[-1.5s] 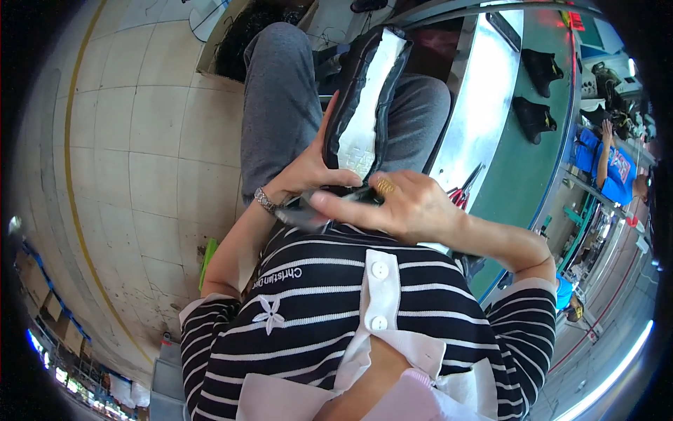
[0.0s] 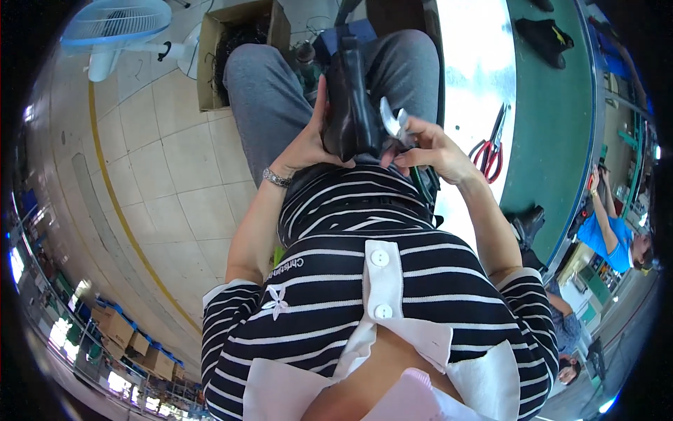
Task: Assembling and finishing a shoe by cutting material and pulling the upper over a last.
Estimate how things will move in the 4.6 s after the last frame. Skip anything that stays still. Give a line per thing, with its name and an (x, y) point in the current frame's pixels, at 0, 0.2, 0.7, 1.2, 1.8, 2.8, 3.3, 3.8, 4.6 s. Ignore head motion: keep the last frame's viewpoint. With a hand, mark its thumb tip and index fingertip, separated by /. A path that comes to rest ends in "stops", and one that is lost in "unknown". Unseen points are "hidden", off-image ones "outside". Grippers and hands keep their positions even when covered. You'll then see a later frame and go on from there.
black ankle boot on a last: (350, 102) (353, 112) (350, 128) (352, 141) (366, 153) (509, 113) (547, 159) stops
black ankle boot on a last: (545, 40) (545, 40) (545, 40) (545, 40) (545, 40) (545, 40) (545, 40) (553, 59) (547, 110)
green-handled lasting pliers: (406, 145) (401, 157) (395, 168) (406, 186) (475, 122) (579, 143) stops
left hand: (351, 168)/(319, 75) (335, 160)/(324, 73) (359, 98)/(333, 83) (368, 119)/(351, 97) (384, 190)/(338, 87) (264, 36)/(244, 22) (247, 66)/(220, 59) (248, 67)/(221, 60) (392, 98)/(389, 10)
right hand: (399, 163)/(391, 142) (394, 153)/(384, 164) (374, 183)/(393, 201) (382, 185)/(412, 212) (470, 125)/(477, 113) (484, 152)/(487, 146) (526, 155)/(521, 171) (534, 38)/(548, 43) (611, 116)/(604, 116)

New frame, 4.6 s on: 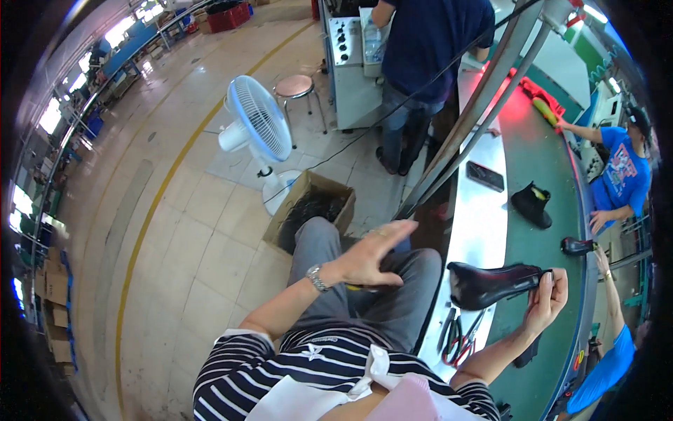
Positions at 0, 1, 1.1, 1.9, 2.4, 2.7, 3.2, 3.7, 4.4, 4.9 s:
black ankle boot on a last: (494, 284) (319, 260) (319, 261) (363, 269) (364, 272) (365, 272) (363, 270) (367, 270) (361, 271) (361, 272)
green-handled lasting pliers: (449, 328) (454, 311) (454, 311) (415, 272) (395, 249) (391, 250) (394, 237) (394, 199) (435, 258) (451, 292)
black zip tie: hidden (299, 240) (300, 240) (362, 238) (369, 245) (371, 245) (368, 245) (370, 242) (362, 240) (362, 238)
left hand: (396, 278)/(408, 225) (302, 261)/(313, 258) (300, 252)/(312, 253) (362, 241)/(355, 221) (364, 224)/(366, 217) (366, 225)/(367, 217) (366, 221)/(364, 215) (366, 223)/(367, 213) (350, 242)/(343, 213) (356, 237)/(358, 231)
right hand: (546, 269)/(541, 272) (453, 302)/(467, 291) (453, 311)/(468, 300) (413, 276)/(416, 254) (386, 248)/(391, 229) (387, 259)/(392, 231) (405, 254)/(396, 223) (392, 226)/(404, 185) (426, 275)/(443, 249) (467, 333)/(482, 329)

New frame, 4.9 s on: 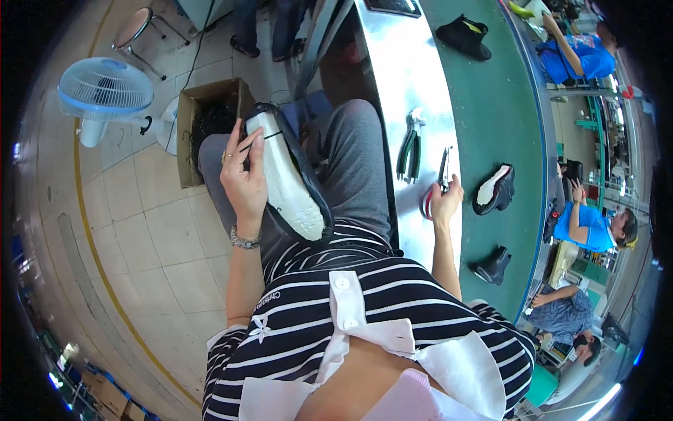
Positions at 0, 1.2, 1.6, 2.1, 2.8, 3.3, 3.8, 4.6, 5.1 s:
black ankle boot on a last: (288, 177) (287, 175) (287, 171) (287, 171) (315, 104) (315, 103) (326, 120) (322, 109) (318, 108)
green-handled lasting pliers: (411, 144) (411, 144) (411, 144) (410, 146) (413, 164) (390, 111) (373, 122) (385, 75) (381, 81)
red-handled scissors: (441, 187) (321, 190) (401, 103) (408, 82) stops
left hand: (260, 140)/(260, 130) (261, 142)/(257, 140) (162, 123)/(166, 112) (201, 128)/(173, 119) (336, 90)/(331, 74) (329, 86)/(313, 68) (332, 143)/(333, 94) (336, 131)/(330, 92) (337, 127)/(330, 90)
right hand: (437, 183)/(452, 175) (324, 200)/(335, 217) (397, 111)/(398, 117) (406, 123)/(430, 112) (404, 161)/(401, 156) (374, 118)/(366, 87) (367, 145)/(366, 110) (378, 92)/(383, 58) (376, 93)/(375, 64)

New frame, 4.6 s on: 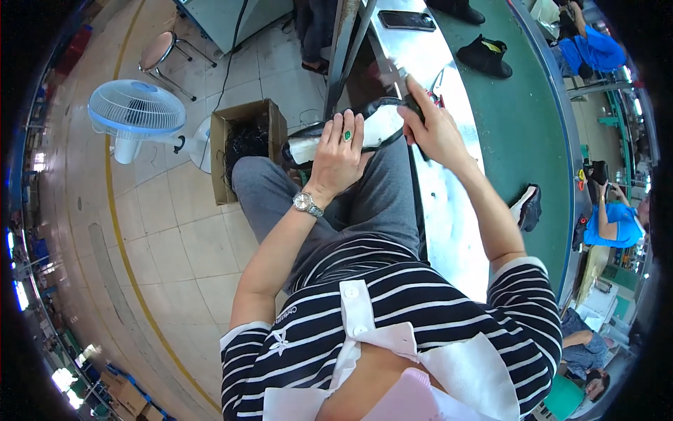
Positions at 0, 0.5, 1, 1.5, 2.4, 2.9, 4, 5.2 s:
black ankle boot on a last: (352, 133) (349, 132) (348, 134) (349, 131) (349, 128) (349, 127) (335, 135) (316, 194)
green-handled lasting pliers: (408, 100) (404, 107) (384, 115) (371, 120) (351, 121) (359, 127) (301, 134) (271, 228)
left hand: (367, 153)/(359, 116) (368, 150)/(359, 114) (368, 150)/(359, 115) (371, 148)/(359, 116) (347, 151)/(337, 120) (344, 148)/(331, 126) (324, 165)/(300, 121) (297, 214)/(294, 209)
right hand: (404, 115)/(406, 80) (402, 115)/(400, 87) (394, 127)/(387, 93) (384, 129)/(381, 92) (371, 136)/(358, 93) (363, 149)/(351, 101) (338, 150)/(329, 101) (347, 222)/(313, 192)

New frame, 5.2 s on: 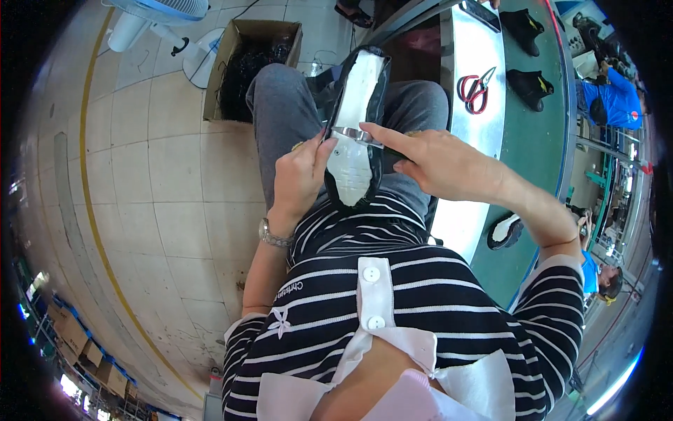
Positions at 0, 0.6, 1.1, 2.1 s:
green-handled lasting pliers: (373, 142) (375, 161) (390, 156) (359, 85)
left hand: (333, 143)/(325, 137) (324, 123)/(337, 108) (356, 116)/(348, 96) (357, 115)/(342, 89)
right hand: (398, 169)/(368, 124) (392, 177)/(361, 139) (410, 179)/(379, 136) (385, 103)/(355, 65)

